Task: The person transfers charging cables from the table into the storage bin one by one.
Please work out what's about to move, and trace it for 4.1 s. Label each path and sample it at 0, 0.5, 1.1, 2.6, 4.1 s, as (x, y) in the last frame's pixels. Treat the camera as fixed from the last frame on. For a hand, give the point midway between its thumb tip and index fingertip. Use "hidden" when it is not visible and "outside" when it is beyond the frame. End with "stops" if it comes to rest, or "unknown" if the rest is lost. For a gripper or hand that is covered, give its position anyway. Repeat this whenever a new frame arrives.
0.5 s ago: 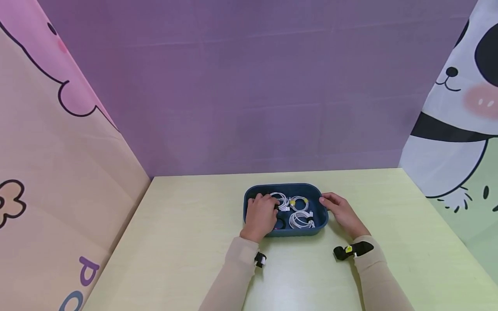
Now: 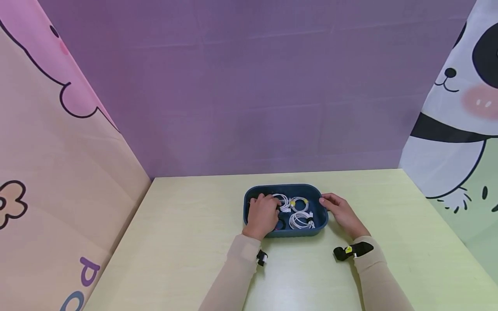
left hand: (272, 206) (273, 207) (273, 207) (239, 189) (239, 198)

